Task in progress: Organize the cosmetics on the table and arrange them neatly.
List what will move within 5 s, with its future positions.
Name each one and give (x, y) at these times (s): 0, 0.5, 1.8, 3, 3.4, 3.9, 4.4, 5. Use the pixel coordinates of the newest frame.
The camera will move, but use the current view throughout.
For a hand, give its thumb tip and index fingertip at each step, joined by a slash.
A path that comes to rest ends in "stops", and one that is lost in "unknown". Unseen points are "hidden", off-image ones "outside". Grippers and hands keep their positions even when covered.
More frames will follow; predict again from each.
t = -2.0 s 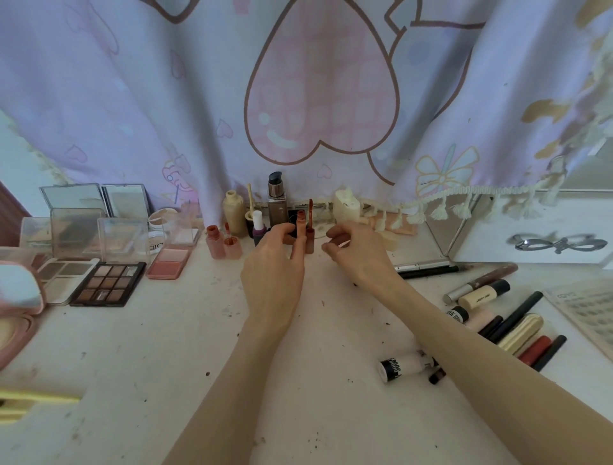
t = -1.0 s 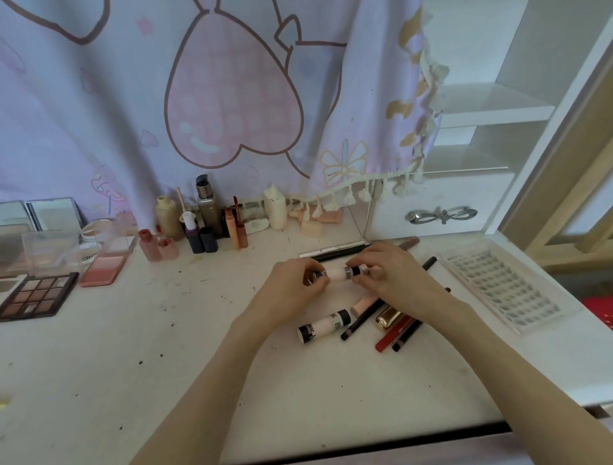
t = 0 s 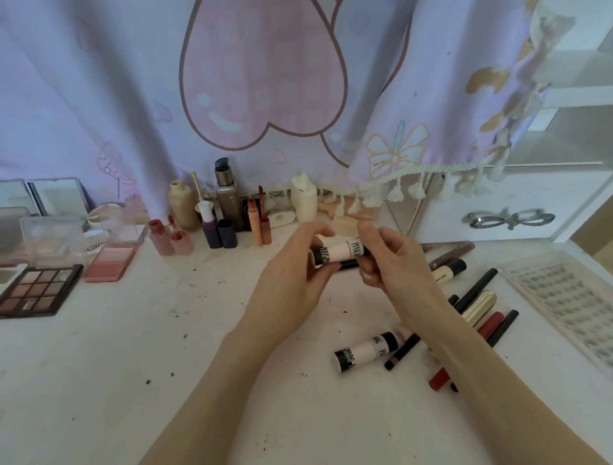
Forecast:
pale pink lip tint tube with black label: (336, 252) (331, 254) (322, 253) (320, 254) (318, 253) (312, 248) (299, 247) (301, 232)
black lip tint applicator cap: hidden hidden (379, 231) (374, 235) (379, 233) (379, 231) (368, 232) (321, 232)
left hand: (342, 263)/(338, 240) (336, 254)/(330, 255) (335, 256)/(326, 243) (334, 255)/(323, 243) (331, 254)/(320, 242) (323, 247)/(316, 239) (302, 243)/(303, 247) (296, 233)/(301, 232)
right hand: (357, 221)/(357, 248) (356, 235)/(349, 242) (384, 215)/(379, 227) (376, 219)/(373, 232) (382, 216)/(379, 230) (382, 219)/(378, 228) (366, 236)/(360, 221) (318, 232)/(317, 224)

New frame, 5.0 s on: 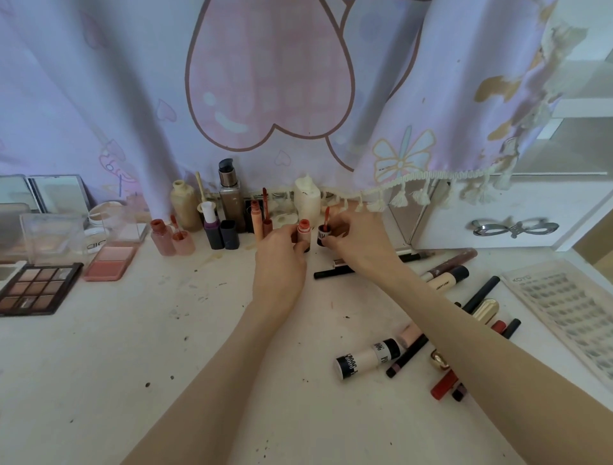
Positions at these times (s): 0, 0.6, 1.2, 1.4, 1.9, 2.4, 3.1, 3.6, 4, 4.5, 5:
pale pink lip tint tube with black label: (367, 359) (367, 359) (367, 359) (365, 354) (344, 268) (325, 276) (326, 286) (322, 284) (321, 286) (321, 285) (315, 283)
black lip tint applicator cap: hidden hidden hidden hidden hidden hidden hidden hidden hidden (358, 273) (372, 266)
left hand: (299, 236)/(303, 235) (304, 236)/(309, 221) (383, 339)/(373, 321) (369, 372)/(363, 339) (335, 267)/(333, 259) (305, 256)/(312, 266) (320, 275)/(325, 270) (330, 285)/(319, 267) (337, 291)/(321, 269) (316, 275)/(321, 283) (313, 273)/(319, 279)
right hand: (321, 235)/(320, 227) (327, 236)/(325, 238) (380, 311)/(366, 299) (377, 356)/(368, 324) (361, 248)/(358, 272) (344, 257)/(340, 279) (347, 256)/(346, 278) (347, 272)/(334, 269) (351, 270)/(339, 268) (358, 259)/(352, 274) (372, 250)/(368, 270)

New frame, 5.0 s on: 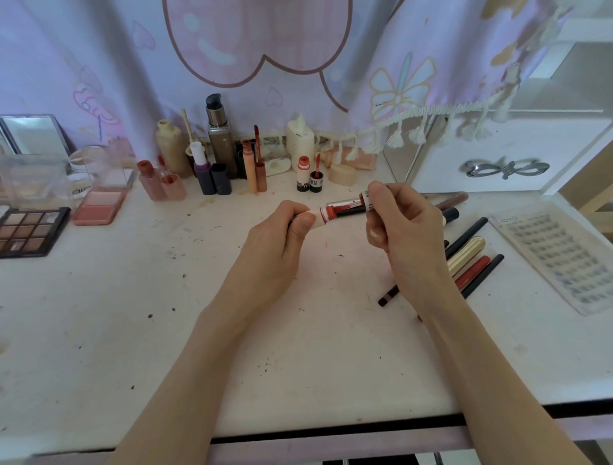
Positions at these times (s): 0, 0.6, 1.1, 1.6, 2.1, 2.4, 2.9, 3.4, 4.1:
pale pink lip tint tube with black label: (310, 219) (309, 217) (315, 222) (317, 226) (313, 221) (315, 223) (309, 217) (305, 214) (290, 202)
left hand: (309, 209)/(314, 216) (307, 208)/(311, 212) (312, 213)/(318, 216) (317, 218)/(323, 219) (316, 216)/(319, 214) (320, 217)/(320, 213) (311, 213)/(314, 210) (306, 209)/(309, 207) (296, 197)/(295, 196)
right hand: (368, 184)/(364, 204) (370, 186)/(364, 206) (370, 188)/(365, 208) (374, 184)/(370, 209) (369, 187)/(364, 206) (364, 189)/(359, 207) (380, 183)/(373, 200) (375, 186)/(366, 203) (367, 190)/(359, 194)

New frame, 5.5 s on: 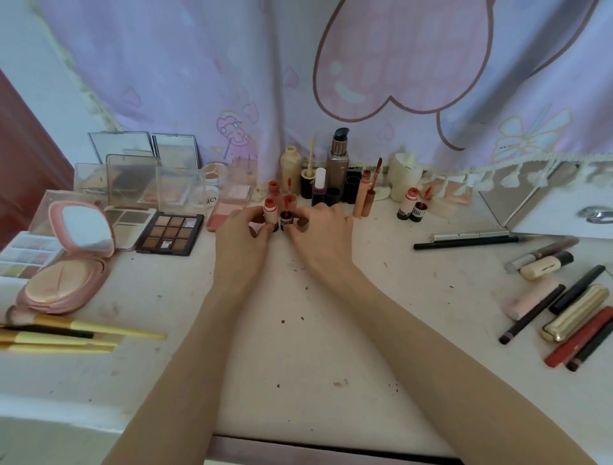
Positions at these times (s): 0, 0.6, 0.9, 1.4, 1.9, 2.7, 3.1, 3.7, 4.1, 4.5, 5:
slim pink lipstick: (532, 299) (532, 299) (532, 299) (521, 288) (514, 265) (415, 236) (400, 241) (363, 218) (329, 218) (323, 213) (321, 212)
pink lipstick cap: hidden hidden hidden hidden hidden hidden (434, 233) (432, 230) (383, 238) (341, 218) (333, 215)
left hand: (271, 221)/(273, 206) (410, 269)/(412, 245) (522, 306)/(508, 284) (506, 284)/(493, 274) (482, 264)/(494, 254) (424, 240)/(413, 241) (422, 252)/(405, 234) (367, 221)/(362, 214) (332, 219)/(326, 210) (322, 222)/(320, 208) (318, 220)/(317, 209)
right hand: (290, 215)/(292, 210) (451, 268)/(442, 256) (552, 298)/(534, 283) (555, 293)/(541, 278) (527, 266)/(522, 242) (426, 220)/(415, 236) (444, 217)/(429, 233) (431, 228)/(420, 226) (378, 232)/(378, 234) (338, 206)/(335, 214) (330, 209)/(332, 216)

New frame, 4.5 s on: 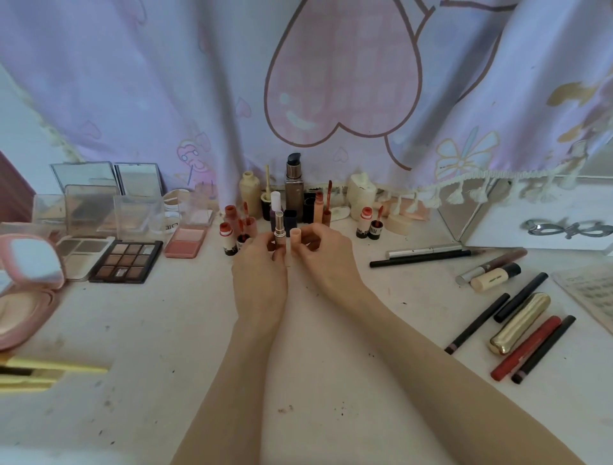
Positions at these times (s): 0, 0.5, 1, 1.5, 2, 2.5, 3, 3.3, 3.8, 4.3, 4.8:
cream lip gloss tube with black cap: (492, 279) (492, 279) (492, 279) (492, 279) (491, 280) (477, 246) (394, 274) (394, 271) (393, 279) (384, 277) (383, 276)
left hand: (278, 244)/(277, 230) (275, 242)/(274, 231) (273, 242)/(264, 232) (396, 287)/(402, 267) (423, 305)/(435, 280) (407, 288)/(419, 264) (404, 285)/(399, 260) (400, 267)/(389, 266) (402, 289)/(397, 270) (391, 276)/(385, 270) (392, 278)/(388, 271)
right hand: (292, 228)/(291, 235) (285, 231)/(290, 237) (303, 245)/(305, 232) (443, 261)/(433, 255) (498, 271)/(487, 261) (477, 252)/(470, 243) (401, 241)/(401, 263) (405, 245)/(404, 268) (409, 250)/(409, 264) (407, 260)/(401, 260) (410, 258)/(410, 261)

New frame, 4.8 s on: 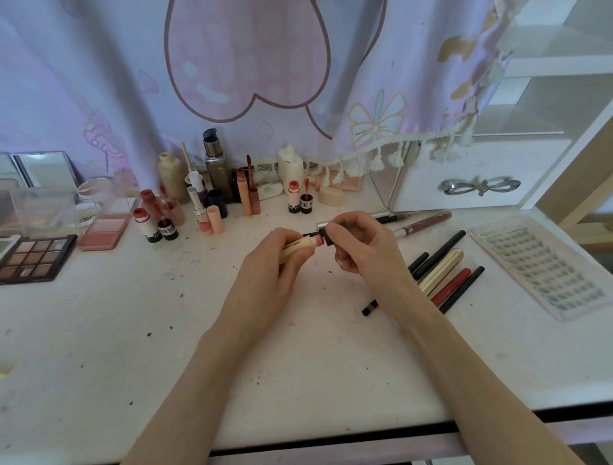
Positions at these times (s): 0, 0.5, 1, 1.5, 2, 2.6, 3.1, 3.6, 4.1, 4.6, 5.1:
right hand: (327, 227)/(327, 229) (334, 213)/(330, 228) (350, 201)/(344, 223) (346, 204)/(341, 227) (353, 202)/(347, 221) (340, 208)/(338, 228) (344, 206)/(340, 226) (351, 202)/(345, 220) (342, 206)/(340, 228) (338, 208)/(338, 229) (347, 205)/(345, 225)

